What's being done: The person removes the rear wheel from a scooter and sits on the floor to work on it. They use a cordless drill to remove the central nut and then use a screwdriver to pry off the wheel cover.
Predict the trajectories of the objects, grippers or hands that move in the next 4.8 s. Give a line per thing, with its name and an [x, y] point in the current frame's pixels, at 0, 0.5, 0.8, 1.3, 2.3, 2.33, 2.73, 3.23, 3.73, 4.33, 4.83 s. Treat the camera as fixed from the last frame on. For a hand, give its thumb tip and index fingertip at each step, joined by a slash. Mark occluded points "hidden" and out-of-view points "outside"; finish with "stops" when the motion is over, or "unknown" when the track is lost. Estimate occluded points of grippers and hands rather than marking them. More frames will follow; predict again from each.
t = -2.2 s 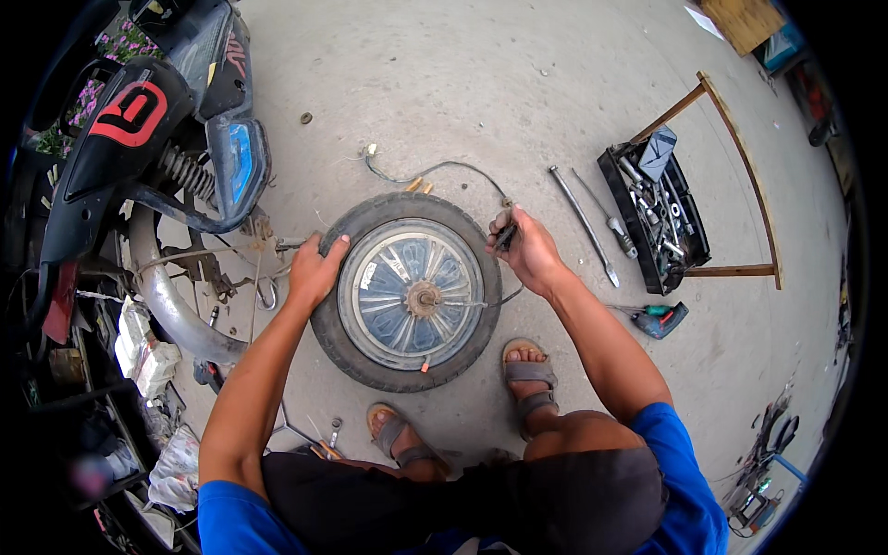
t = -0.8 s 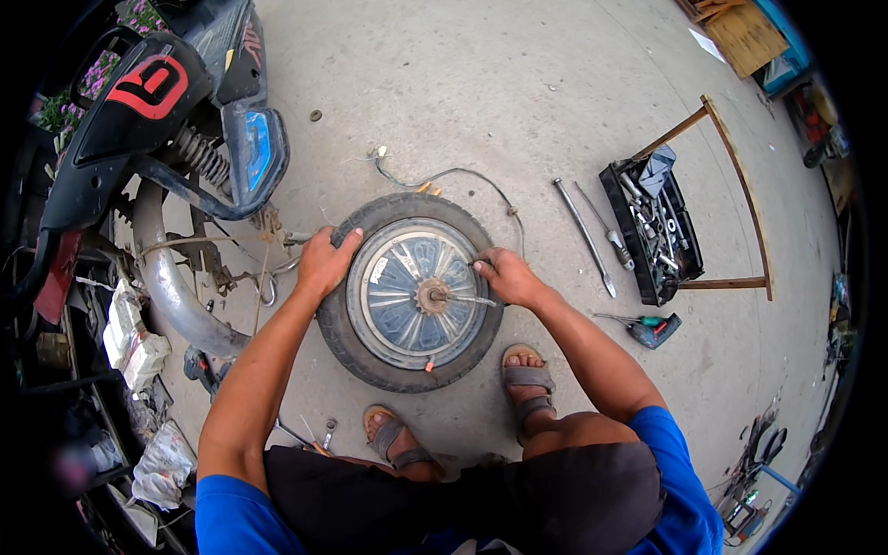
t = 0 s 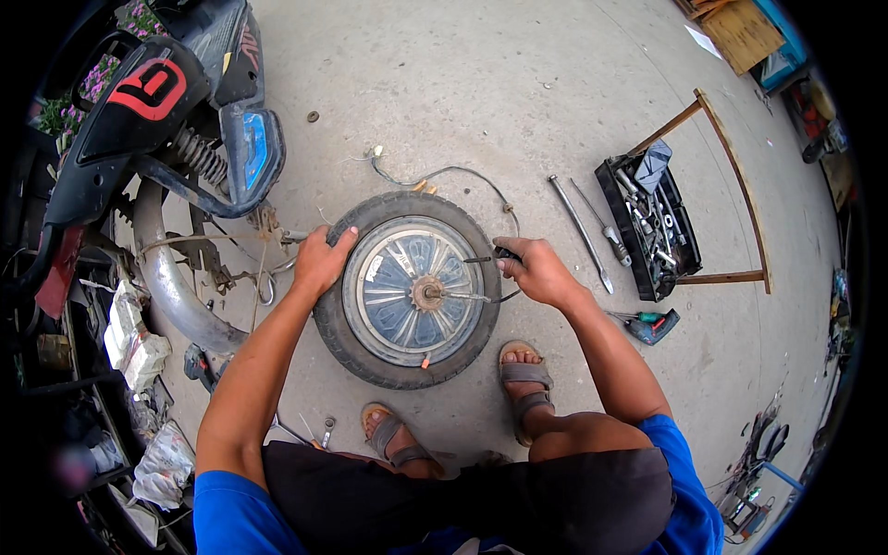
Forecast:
left hand: [354, 230]/[333, 238] [354, 230]/[334, 239] [355, 229]/[335, 238] [355, 230]/[335, 237] [355, 230]/[335, 237] [354, 230]/[335, 237] [355, 230]/[336, 238] [356, 228]/[336, 236] [346, 226]/[323, 224] [281, 372]/[286, 363] [349, 489]/[354, 496]
right hand: [502, 264]/[499, 247] [498, 260]/[496, 256] [495, 255]/[498, 263] [494, 251]/[500, 265] [487, 260]/[488, 259] [487, 261]/[488, 258] [494, 265]/[488, 257] [504, 267]/[485, 256] [495, 268]/[494, 228] [495, 271]/[495, 238] [520, 265]/[518, 250]

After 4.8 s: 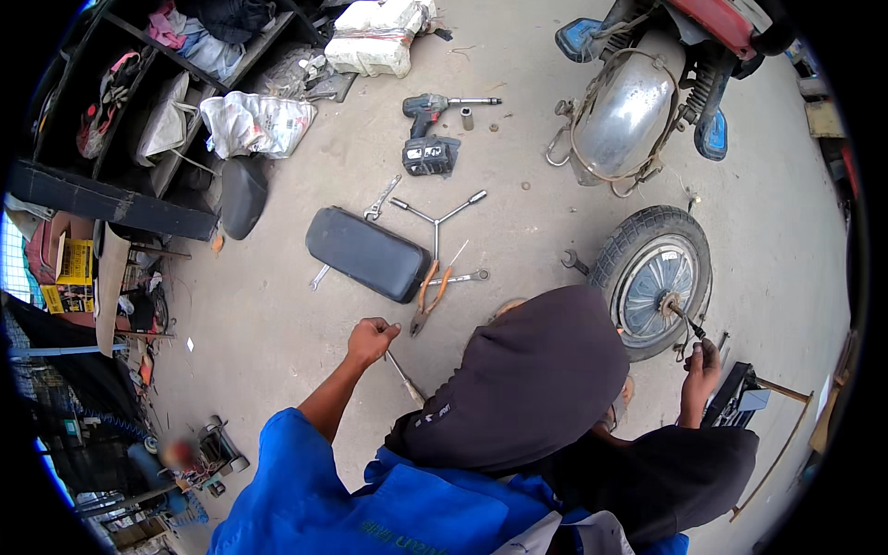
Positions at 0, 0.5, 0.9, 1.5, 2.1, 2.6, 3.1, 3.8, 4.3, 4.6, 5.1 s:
cordless impact driver: [425, 129] [425, 129] [425, 129] [425, 129] [412, 138] [398, 142] [361, 143] [694, 238] [735, 377] [717, 404] [686, 388]
long chrome socket: [476, 101] [476, 101] [476, 101] [476, 101] [476, 101] [449, 107] [446, 123] stops
left hand: [398, 328]/[388, 336] [380, 367]/[377, 368] [402, 372]/[397, 378] [398, 212]/[393, 219] [408, 146]/[399, 147] [402, 147]/[389, 148] [366, 162]/[349, 147] [671, 257]/[683, 214] [726, 368]/[739, 350] [661, 239]/[663, 218] [646, 217]/[626, 179]
right hand: [698, 346]/[701, 339] [692, 352]/[693, 347] [687, 347]/[687, 342] [690, 356]/[689, 353] [692, 394]/[691, 391] [686, 379]/[685, 377] [679, 353]/[678, 349] [716, 338]/[700, 291] [758, 361]/[754, 358] [723, 386]/[720, 390] [689, 370]/[688, 369]

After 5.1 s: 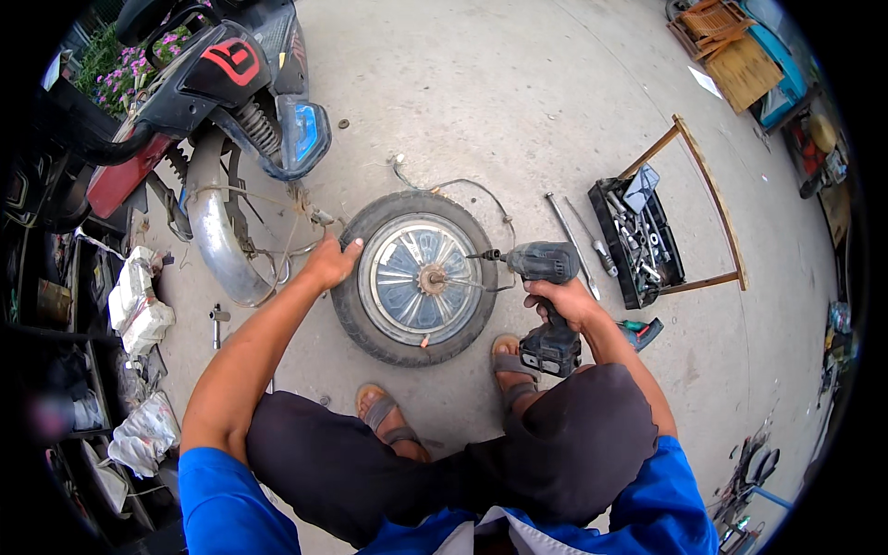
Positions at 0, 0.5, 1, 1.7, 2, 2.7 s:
cordless impact driver: [545, 298] [549, 287] [549, 265] [540, 276] stops
left hand: [359, 241]/[327, 231] [363, 238]/[343, 235] [364, 232]/[346, 236] [365, 229]/[345, 222] [364, 230]/[342, 221] [394, 220]/[388, 201]
right hand: [526, 287]/[528, 284] [525, 284]/[527, 275] [530, 273]/[525, 252] [511, 270]/[513, 268] [512, 267]/[515, 266] [518, 277]/[523, 278]

